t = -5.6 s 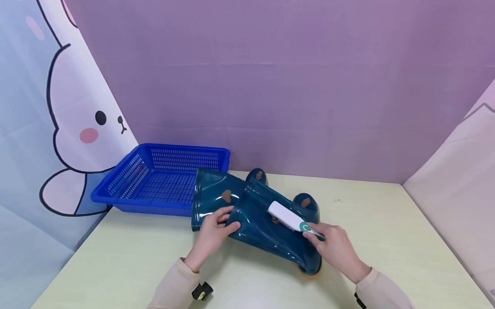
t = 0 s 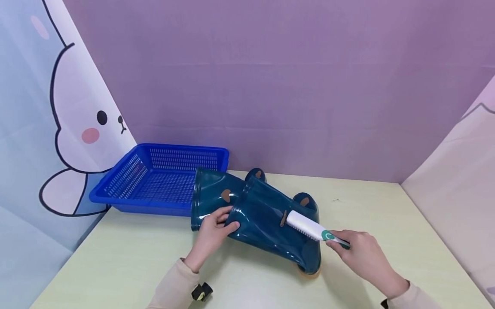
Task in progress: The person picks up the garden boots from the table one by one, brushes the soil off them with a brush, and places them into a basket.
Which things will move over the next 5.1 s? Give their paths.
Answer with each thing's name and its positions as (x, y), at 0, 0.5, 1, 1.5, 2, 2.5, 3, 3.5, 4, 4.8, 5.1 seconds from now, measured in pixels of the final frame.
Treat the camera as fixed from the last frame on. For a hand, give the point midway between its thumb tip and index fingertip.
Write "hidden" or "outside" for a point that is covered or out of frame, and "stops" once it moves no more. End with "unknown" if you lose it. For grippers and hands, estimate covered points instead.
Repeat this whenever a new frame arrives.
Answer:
dark teal rubber boot: (279, 227) (280, 227) (280, 228) (279, 228) (279, 227) (278, 227) (279, 226) (280, 226) (279, 226) (293, 221) (312, 202)
white brush with green handle: (320, 232) (310, 224) (314, 233) (336, 243) (314, 226) (339, 232) (338, 232) (334, 226) (357, 223) (378, 229) (394, 231)
left hand: (234, 215) (234, 215) (234, 215) (234, 215) (234, 216) (233, 215) (234, 216) (234, 215) (233, 215) (270, 192) (316, 165)
right hand: (326, 239) (316, 232) (320, 242) (343, 253) (320, 235) (343, 241) (344, 240) (344, 234) (364, 231) (385, 239) (399, 241)

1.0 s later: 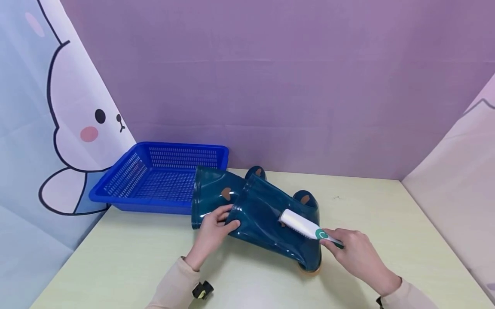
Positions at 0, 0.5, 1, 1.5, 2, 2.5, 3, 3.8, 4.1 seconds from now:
dark teal rubber boot: (280, 226) (279, 225) (279, 225) (279, 224) (279, 224) (280, 224) (279, 224) (294, 218) (312, 200)
white brush with green handle: (314, 230) (336, 240) (314, 223) (339, 229) (339, 229) (334, 223) (357, 220) (378, 226) (394, 228)
left hand: (235, 213) (235, 213) (234, 214) (234, 213) (234, 214) (234, 213) (234, 213) (270, 190) (316, 162)
right hand: (320, 239) (343, 250) (321, 232) (344, 238) (344, 237) (344, 231) (364, 229) (385, 236) (399, 238)

